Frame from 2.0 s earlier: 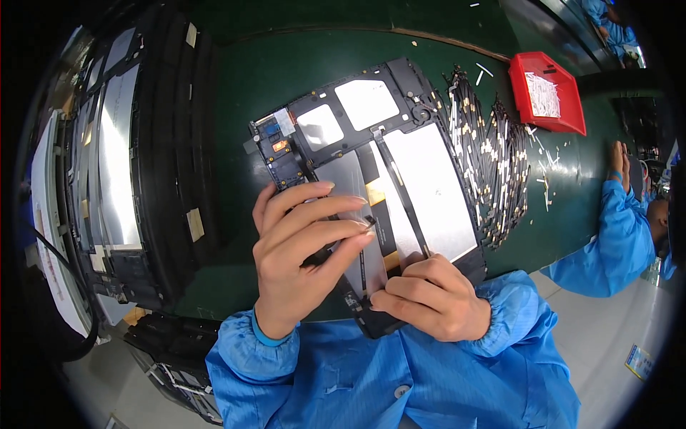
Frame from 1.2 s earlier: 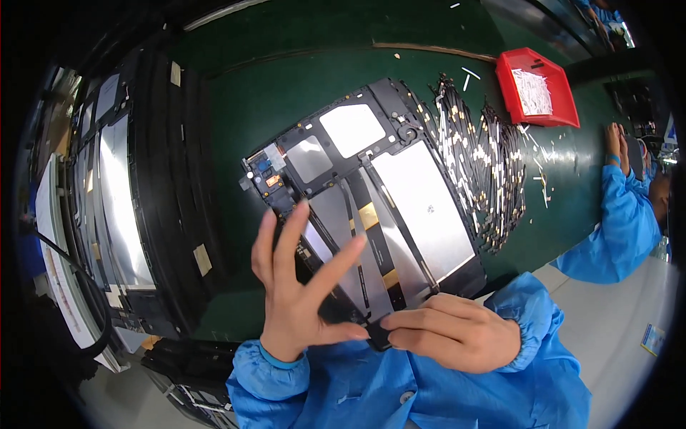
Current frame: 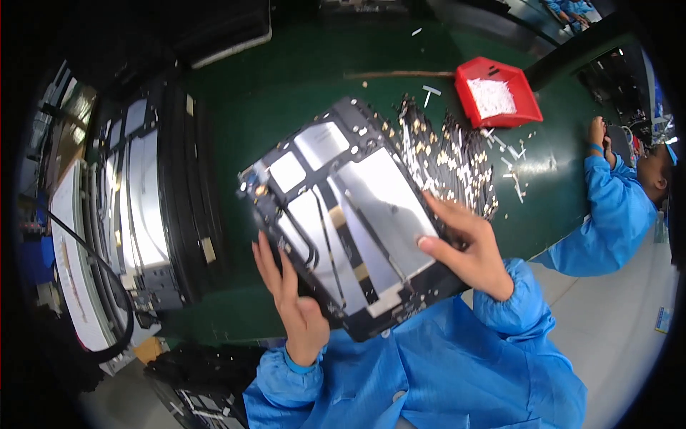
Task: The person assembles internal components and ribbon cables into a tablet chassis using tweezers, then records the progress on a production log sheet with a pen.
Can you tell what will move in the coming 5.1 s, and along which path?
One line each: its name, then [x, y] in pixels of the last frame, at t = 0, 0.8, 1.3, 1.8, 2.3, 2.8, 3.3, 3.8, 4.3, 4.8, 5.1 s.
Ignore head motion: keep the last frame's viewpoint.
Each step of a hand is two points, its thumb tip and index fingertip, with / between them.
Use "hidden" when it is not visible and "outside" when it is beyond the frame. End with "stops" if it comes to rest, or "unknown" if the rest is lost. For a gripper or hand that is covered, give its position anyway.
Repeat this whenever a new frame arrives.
black tablet chassis with silver panels: [354, 218] outside outside hidden hidden hidden hidden hidden hidden hidden hidden
thin black ribbon cable: [327, 245] outside hidden hidden hidden hidden hidden hidden hidden hidden hidden
thin black ribbon cable: hidden hidden hidden hidden hidden [466, 184] [380, 278] [362, 230] [337, 235] [323, 239] [322, 238]
black tweezers: hidden hidden outside [436, 180] [477, 181] [457, 219] [427, 267] [361, 281] [356, 286] [348, 289] [348, 289]
left hand: [309, 299]/[283, 241] [265, 323]/[229, 263] [261, 313]/[275, 251] [242, 316]/[273, 257] [305, 301]/[311, 283] [326, 324]/[325, 305] [347, 335]/[333, 299] [321, 303]/[314, 292] [325, 292]/[313, 275] [329, 294]/[324, 283] [333, 295]/[326, 285]
right hand: [423, 246]/[426, 196] outside outside [432, 184]/[443, 179] [460, 186]/[462, 183] [476, 185]/[476, 188] [396, 277]/[403, 273] [361, 288]/[361, 279] [361, 295]/[357, 283] [358, 292]/[356, 286] [357, 293]/[351, 282]

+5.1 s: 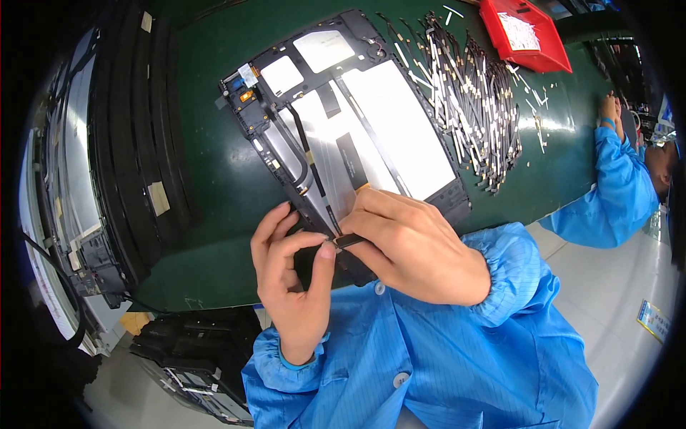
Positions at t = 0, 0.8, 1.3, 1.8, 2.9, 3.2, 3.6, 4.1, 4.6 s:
thin black ribbon cable: [314, 172] [338, 272] [377, 267] [302, 259] [342, 214] [336, 203] [338, 194] [332, 165] [324, 163]
black tweezers: [348, 240] [385, 275] [446, 295] hidden [389, 227] [388, 232] [392, 228] [401, 212] [394, 216]
white adhesive backing strip: hidden [338, 268] [393, 304] [525, 46] hidden hidden hidden hidden hidden
left hand: [328, 247]/[320, 234] [338, 282]/[327, 268] [358, 274]/[366, 250] [326, 232]/[318, 228] [331, 197]/[326, 185] [326, 173]/[325, 167] [327, 168]/[323, 166] [305, 188]/[313, 151] [355, 238]/[323, 170]
right hand: [361, 246]/[353, 231] [357, 277]/[347, 267] [432, 269]/[422, 274] [533, 75]/[528, 59] [375, 246]/[361, 237] [374, 248]/[360, 239] [381, 250]/[362, 234] [376, 244]/[363, 233] [375, 248]/[357, 232]

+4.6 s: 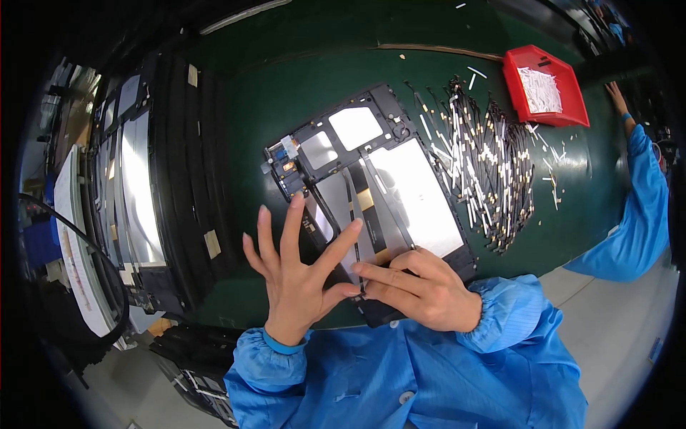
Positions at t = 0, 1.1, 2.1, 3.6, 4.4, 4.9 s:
black tablet chassis with silver panels: [370, 201] [370, 201] outside outside hidden hidden
thin black ribbon cable: [353, 223] [358, 232] outside outside hidden hidden
black tweezers: [407, 272] hidden [546, 1] hidden hidden hidden
left hand: [372, 290]/[351, 229] [357, 230]/[331, 174] [350, 113]/[304, 73] [383, 117]/[378, 97] [391, 122]/[390, 105] [390, 123]/[388, 108]
right hand: [389, 297]/[375, 284] [376, 332]/[376, 284] outside outside outside outside

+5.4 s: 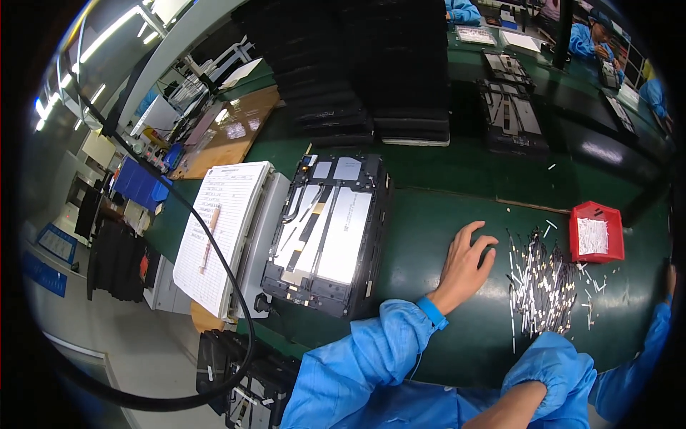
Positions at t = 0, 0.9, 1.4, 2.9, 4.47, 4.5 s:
right hand: outside [394, 381]/[408, 405] [405, 396]/[415, 411] [399, 383]/[401, 402] stops

